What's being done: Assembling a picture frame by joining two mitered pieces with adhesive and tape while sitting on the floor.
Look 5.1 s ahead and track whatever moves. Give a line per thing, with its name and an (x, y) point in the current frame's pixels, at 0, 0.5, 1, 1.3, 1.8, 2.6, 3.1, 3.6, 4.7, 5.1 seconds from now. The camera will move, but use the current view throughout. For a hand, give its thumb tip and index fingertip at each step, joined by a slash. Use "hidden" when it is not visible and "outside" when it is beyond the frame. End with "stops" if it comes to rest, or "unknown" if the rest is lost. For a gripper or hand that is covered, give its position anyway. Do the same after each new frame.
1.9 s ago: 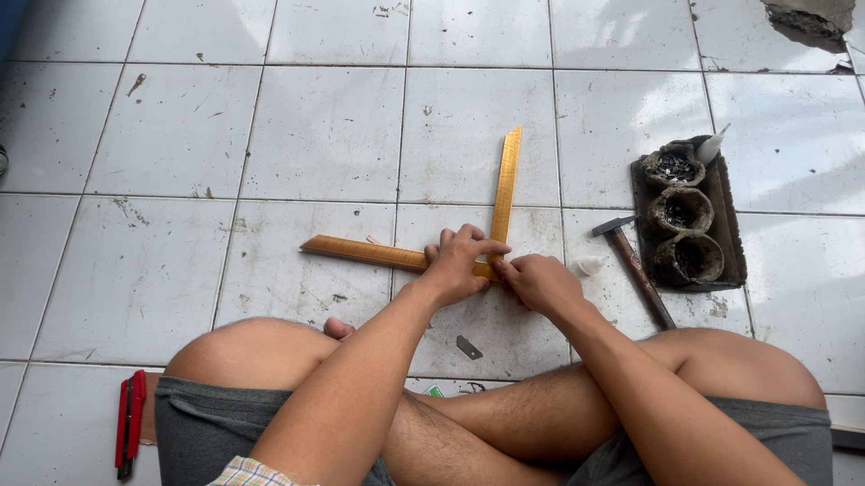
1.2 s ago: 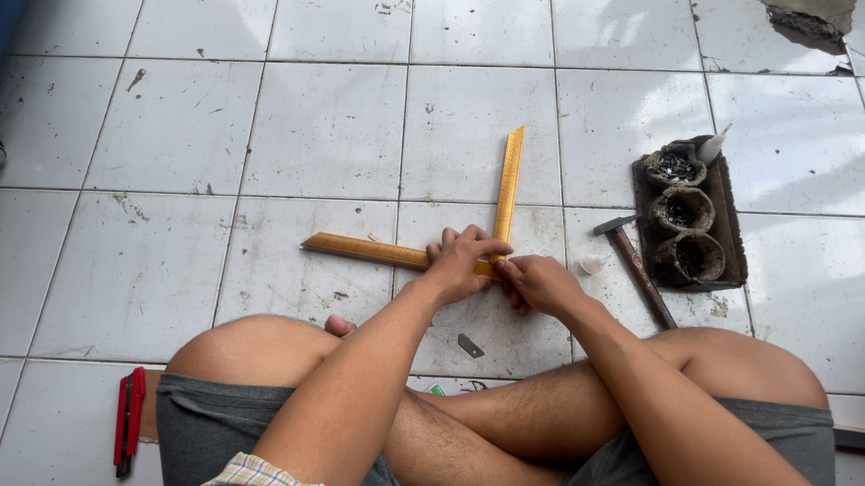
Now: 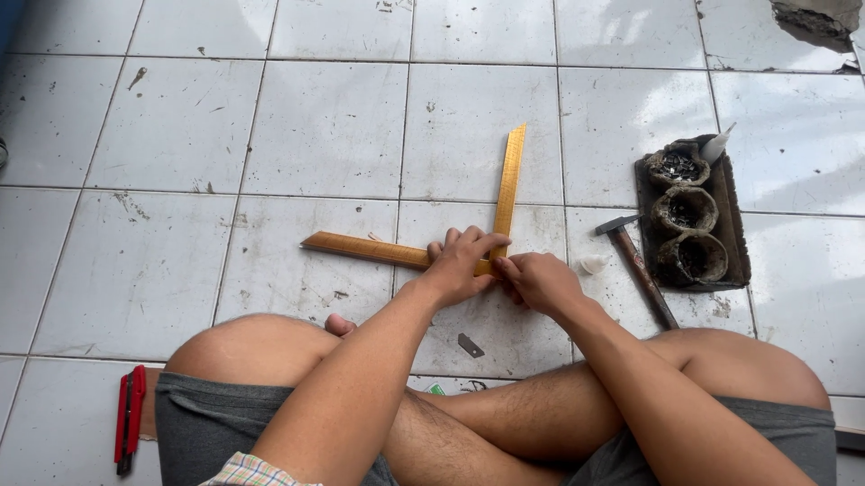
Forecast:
left hand: (488, 279)/(505, 245) (490, 280)/(508, 260) (492, 282)/(505, 271) stops
right hand: (500, 255)/(505, 288) (507, 263)/(511, 294) (513, 285)/(506, 295) (511, 288)/(499, 293) (512, 289)/(500, 294) (524, 298)/(511, 303) (582, 287)/(576, 293) (592, 278)/(594, 248) (625, 219)/(625, 244) (594, 236)/(596, 214)

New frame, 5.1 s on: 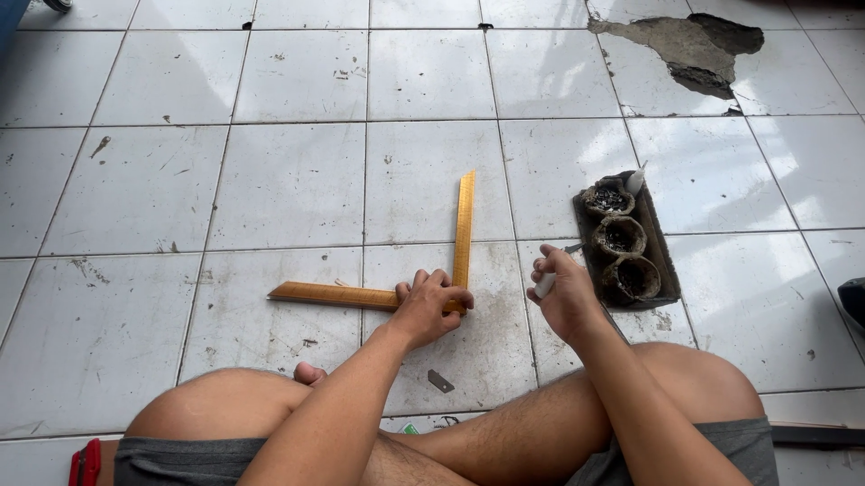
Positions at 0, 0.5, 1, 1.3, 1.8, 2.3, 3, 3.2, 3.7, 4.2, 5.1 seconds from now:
small white glue bottle: (545, 285) (507, 296) (486, 330) (483, 328) (482, 329) (482, 328) (482, 327) (484, 329) (528, 282) (522, 286) (522, 286)
right hand: (539, 268)/(542, 247) (495, 308)/(494, 296) (489, 346)/(500, 336) (484, 342)/(498, 335) (482, 342)/(495, 334) (481, 340)/(496, 334) (479, 341)/(495, 334) (485, 341)/(499, 334) (528, 292)/(527, 276) (467, 318)/(477, 301) (473, 327)/(485, 294)

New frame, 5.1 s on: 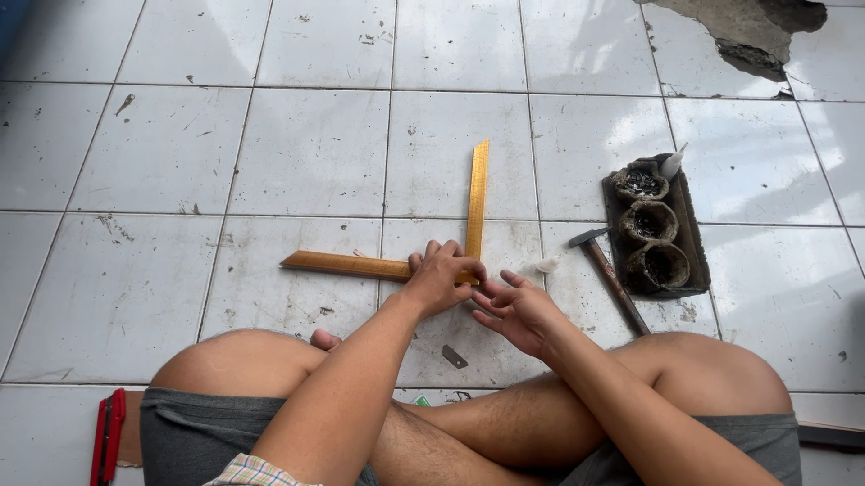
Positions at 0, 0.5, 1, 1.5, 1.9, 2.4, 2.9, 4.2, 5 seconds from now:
gold L-shaped mitered frame pieces: (470, 278) (470, 280) (470, 276) (467, 278) (467, 277) (467, 277) (468, 277) (477, 274) (470, 258)
left hand: (466, 286)/(480, 281) (464, 287)/(477, 283) (484, 282)/(482, 285) (448, 285)/(451, 273) (444, 285)/(452, 269) (443, 282)/(455, 269) (446, 284)/(457, 268) (393, 165)/(423, 193) (423, 241)/(406, 245)
right hand: (492, 305)/(505, 273) (491, 350)/(497, 352) (488, 313)/(504, 336) (492, 290)/(498, 315) (493, 294)/(495, 311) (490, 284)/(488, 261) (482, 285)/(479, 260) (483, 264)/(477, 266) (490, 263)/(491, 283)

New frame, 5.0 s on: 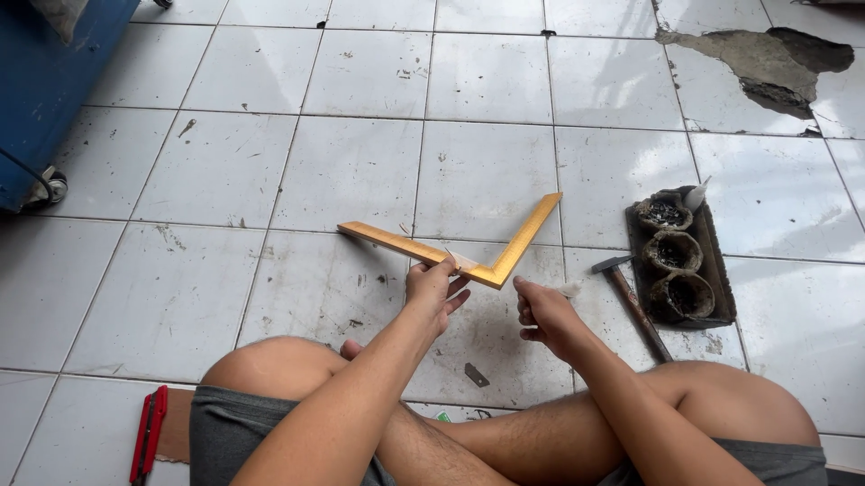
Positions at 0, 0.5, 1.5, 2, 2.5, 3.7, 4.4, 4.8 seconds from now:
gold L-shaped mitered frame pieces: (496, 278) (503, 283) (511, 281) (507, 279) (510, 266) (493, 262) (500, 264) (501, 277)
small white glue bottle: (570, 290) hidden hidden hidden hidden hidden (567, 271) (550, 277)
left hand: (453, 260)/(434, 263) (472, 247)/(452, 229) (489, 226)/(481, 203) (488, 227)/(481, 201) (514, 273)/(490, 188) (501, 271)/(505, 245) (505, 281)/(505, 260) (498, 287)/(512, 268)
right hand: (515, 284)/(516, 303) (523, 253)/(511, 260) (519, 268)/(521, 259) (515, 272)/(519, 263) (522, 276)/(525, 245) (552, 276)/(536, 233) (562, 272)/(558, 261) (541, 286)/(536, 266)

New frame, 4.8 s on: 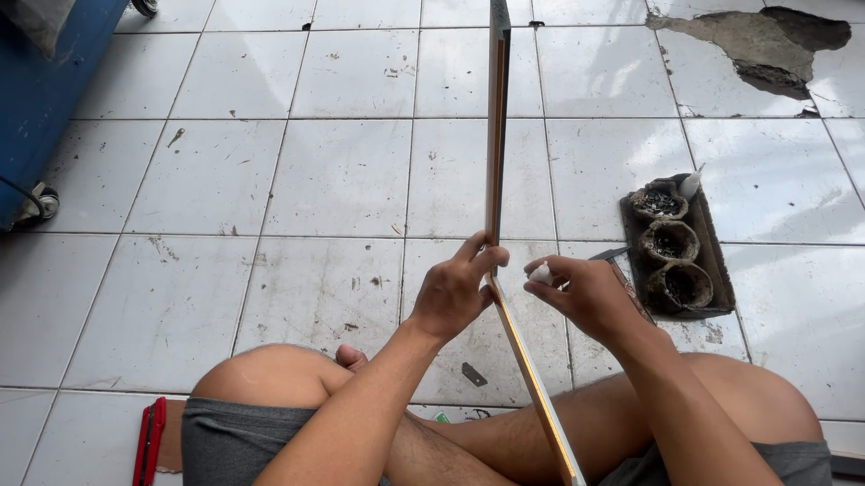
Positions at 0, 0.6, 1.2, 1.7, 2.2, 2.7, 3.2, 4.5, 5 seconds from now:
gold L-shaped mitered frame pieces: (492, 275) (494, 278) (495, 280) (495, 281) (493, 278) (485, 273) (482, 269) (513, 278) (517, 279)
small white glue bottle: (542, 274) (538, 286) (535, 288) (534, 286) (562, 257) (552, 280) hidden hidden hidden
left hand: (490, 286)/(502, 266) (490, 287)/(506, 269) (492, 287)/(508, 269) (492, 287)/(507, 269) (489, 285)/(504, 268) (485, 282)/(499, 260) (502, 283)/(489, 230) (473, 210)/(475, 233) (475, 215)/(475, 236)
right hand: (534, 283)/(527, 263) (536, 299)/(527, 291) (526, 301)/(519, 288) (522, 297)/(519, 290) (556, 262)/(557, 249) (576, 290)/(568, 249) (531, 272)/(521, 256) (562, 236)/(536, 238) (564, 233)/(538, 236)

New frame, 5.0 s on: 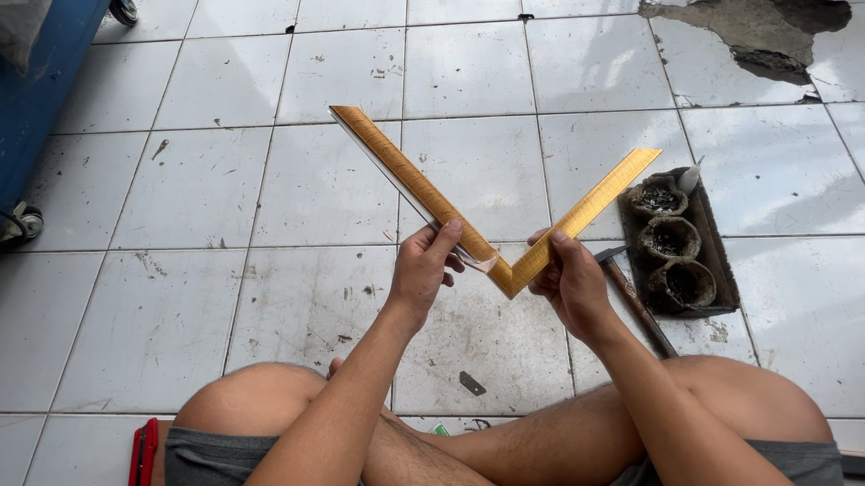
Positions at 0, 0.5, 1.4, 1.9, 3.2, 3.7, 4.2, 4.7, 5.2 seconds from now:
gold L-shaped mitered frame pieces: (510, 285) (510, 284) (528, 278) (531, 280) (518, 320) (525, 318) (526, 318) (528, 316) (536, 286)
left hand: (463, 221)/(465, 241) (461, 222)/(461, 246) (484, 237)/(486, 255) (470, 232)/(475, 249) (468, 243)/(465, 244) (470, 241)/(469, 245) (472, 243)/(473, 247) (480, 245)/(479, 249) (482, 231)/(481, 239)
right hand: (557, 234)/(531, 238) (557, 234)/(529, 239) (530, 242)/(529, 250) (605, 225)/(562, 238) (617, 226)/(566, 262) (614, 222)/(568, 264) (619, 221)/(570, 265) (620, 221)/(569, 259) (588, 215)/(533, 229)

